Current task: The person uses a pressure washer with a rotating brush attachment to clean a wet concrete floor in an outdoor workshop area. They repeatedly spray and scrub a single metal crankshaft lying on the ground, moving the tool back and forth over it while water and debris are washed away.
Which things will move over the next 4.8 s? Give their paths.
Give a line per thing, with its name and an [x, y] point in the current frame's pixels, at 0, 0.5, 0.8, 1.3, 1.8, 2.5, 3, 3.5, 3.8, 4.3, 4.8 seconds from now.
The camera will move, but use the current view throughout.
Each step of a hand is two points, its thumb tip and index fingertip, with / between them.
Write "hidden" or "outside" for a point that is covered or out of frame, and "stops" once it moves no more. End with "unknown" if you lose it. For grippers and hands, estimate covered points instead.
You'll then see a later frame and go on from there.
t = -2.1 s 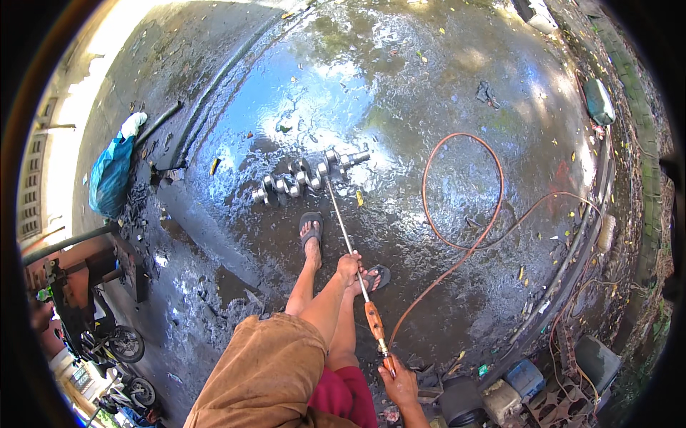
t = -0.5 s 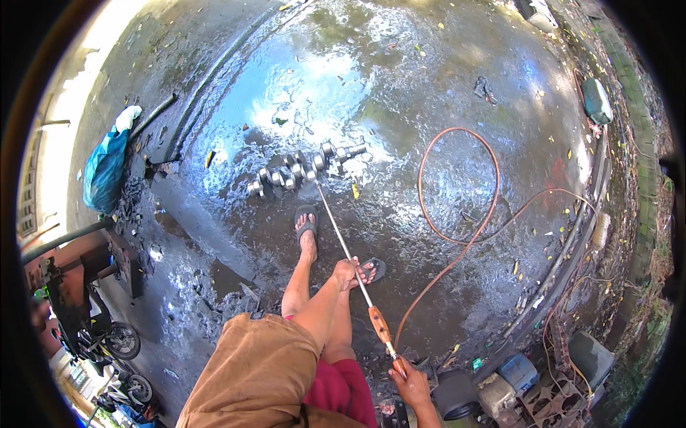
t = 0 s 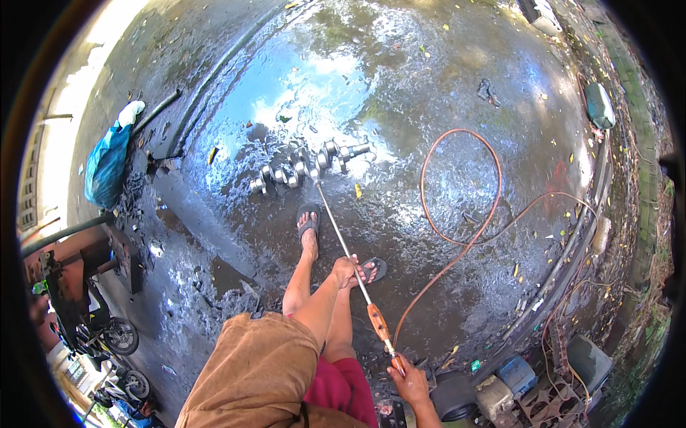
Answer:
orange-handled pressure washer wand: [371, 306] [370, 304] [370, 305] [361, 304] [361, 303] [354, 299] [351, 297] [351, 297] [351, 297] [349, 277] [263, 235]
left hand: [355, 254]/[358, 262] [355, 252]/[358, 261] [355, 253]/[357, 261] [341, 256]/[345, 263] [342, 256]/[346, 263] [335, 251]/[338, 258] [332, 250]/[336, 258] [332, 249]/[336, 257] [332, 249]/[336, 257] [326, 214]/[333, 220] [266, 192]/[268, 198]
right hand: [390, 370]/[400, 354] [390, 369]/[400, 353] [390, 370]/[400, 354] [388, 367]/[395, 351] [389, 367]/[396, 351] [381, 363]/[390, 345] [378, 361]/[386, 342] [377, 361]/[386, 343] [377, 362]/[385, 344] outside/[409, 396] [181, 352]/[206, 298]

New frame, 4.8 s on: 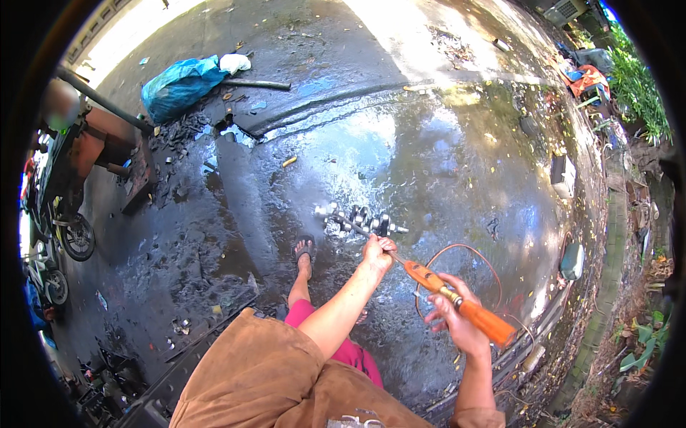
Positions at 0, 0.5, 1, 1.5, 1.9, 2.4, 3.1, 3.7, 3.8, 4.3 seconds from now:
orange-handled pressure washer wand: [407, 265] [357, 144] [446, 146] [413, 129] [423, 163] [487, 234] [530, 287] [519, 333] [500, 330] [478, 304]
left hand: [369, 233]/[377, 240] [236, 247]/[239, 252] [214, 281]/[217, 283] [205, 253]/[209, 256] [213, 258]/[215, 261] [212, 247]/[215, 249] [345, 213]/[343, 216] [368, 218]/[369, 221] [360, 224]/[361, 226] [363, 213]/[353, 209]
right hand: [439, 297]/[444, 283] [382, 135]/[388, 134] [470, 129]/[474, 134] [459, 113]/[458, 119] [469, 155]/[466, 154] [526, 248]/[523, 241] [576, 324]/[573, 302] [534, 321]/[539, 312] [444, 289]/[447, 290] [379, 277]/[382, 282]

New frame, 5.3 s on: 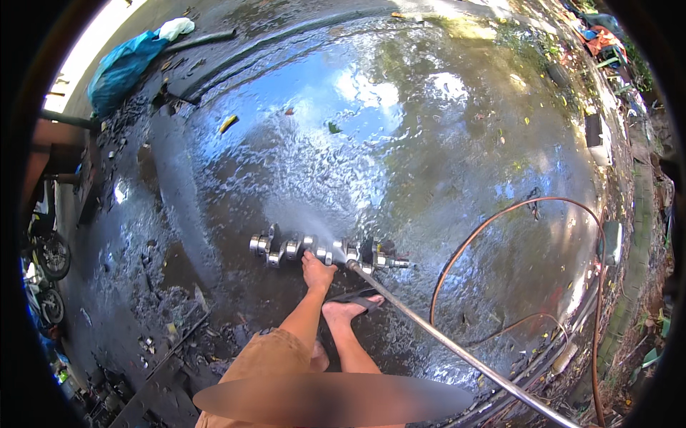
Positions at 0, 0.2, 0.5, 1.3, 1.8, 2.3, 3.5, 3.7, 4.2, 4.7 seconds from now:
orange-handled pressure washer wand: [472, 361] [468, 400] outside hidden outside outside outside outside outside outside
metal crankshaft: [325, 253] [321, 274] [317, 281] stops
left hand: [333, 268]/[306, 252] [323, 280]/[312, 270] [283, 310]/[278, 302] outside outside outside outside outside outside outside
right hand: [375, 289]/[383, 292] [387, 341]/[400, 327] unknown

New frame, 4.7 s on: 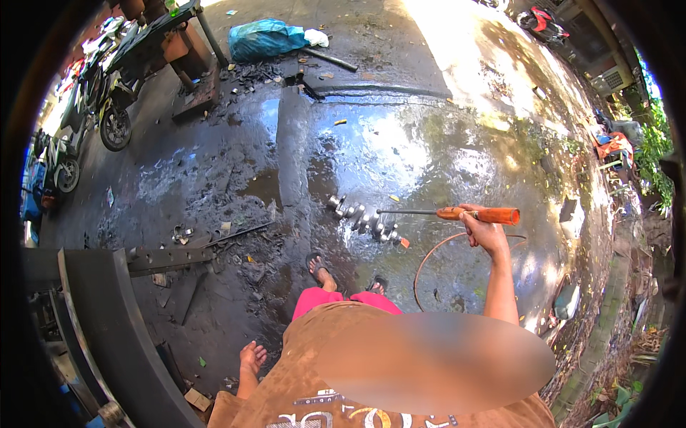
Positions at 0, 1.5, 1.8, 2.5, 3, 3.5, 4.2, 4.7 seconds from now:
orange-handled pressure washer wand: [439, 213] [394, 195] [381, 188] [371, 168] [337, 155] [308, 135] [286, 122] [281, 117]
left hand: [253, 341]/[253, 342] [254, 351]/[256, 352] [255, 350]/[257, 351] [262, 360]/[263, 361] [277, 362]/[279, 363] [323, 367]/[325, 367] [267, 344]/[270, 345] [258, 339]/[262, 341]
right hand: [463, 215]/[461, 208] [414, 188]/[414, 184] [400, 180]/[400, 176] [387, 161]/[388, 156] [345, 142]/[345, 147] [311, 121]/[311, 130] [290, 110]/[290, 115] [285, 107]/[285, 113]

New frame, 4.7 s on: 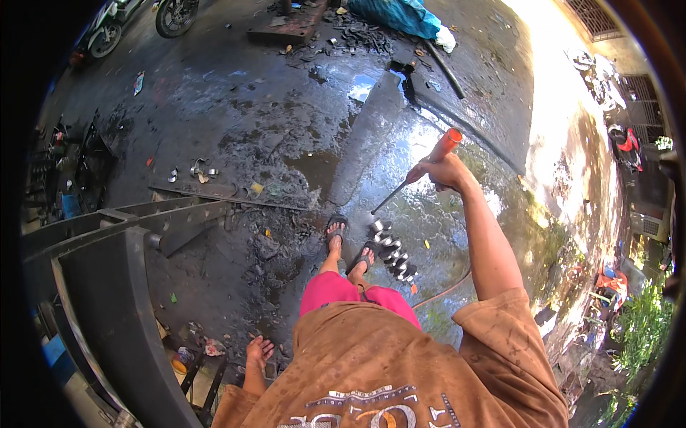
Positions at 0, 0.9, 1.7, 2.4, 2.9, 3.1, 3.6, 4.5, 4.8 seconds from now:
orange-handled pressure washer wand: [411, 178] [421, 187] [470, 271] [428, 343] [419, 376] [418, 381] [413, 371] [379, 312] [378, 305]
left hand: [260, 336]/[261, 336] [255, 328]/[256, 328] [243, 258]/[242, 258] [245, 268]/[244, 266] [233, 274]/[233, 270] [238, 270]/[240, 267] [245, 275]/[245, 271] [194, 263]/[195, 260] [191, 253]/[192, 254]
right hand: [422, 171]/[417, 176] [436, 178]/[430, 183] [480, 281]/[480, 274] [428, 356]/[431, 351] [416, 388]/[420, 383] [415, 392]/[419, 387] [410, 384]/[414, 376] [370, 324]/[379, 317] [366, 317]/[378, 310]

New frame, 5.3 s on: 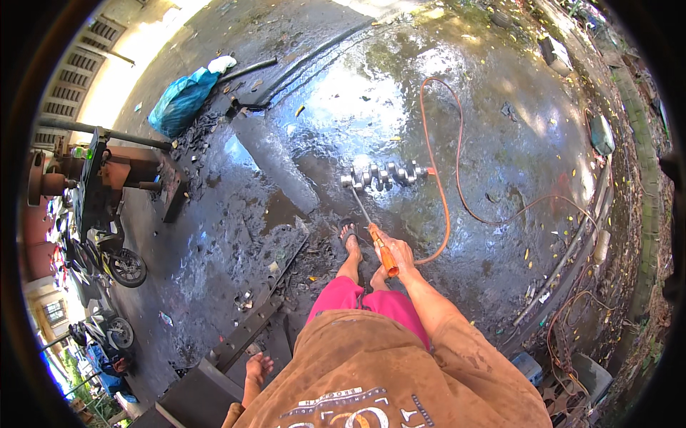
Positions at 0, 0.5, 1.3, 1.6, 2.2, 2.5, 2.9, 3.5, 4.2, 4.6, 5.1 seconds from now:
orange-handled pressure washer wand: [372, 226] [376, 230] [376, 229] [377, 228] [379, 229] [378, 231] [389, 243] [384, 241] [388, 239] stops
left hand: [258, 353]/[261, 352] [263, 371]/[266, 370] [263, 374]/[265, 372] [262, 372]/[265, 370] [262, 371]/[264, 369] [264, 372]/[266, 371] [266, 356]/[268, 356] [270, 369]/[273, 368] [272, 376]/[273, 376] stops
right hand: [378, 247]/[377, 231] [383, 252]/[383, 237] [385, 251]/[384, 236] [386, 250]/[384, 236] [388, 252]/[384, 237] [386, 253]/[384, 238] [399, 266]/[394, 252] [395, 266]/[390, 250] [397, 264]/[394, 248] stops

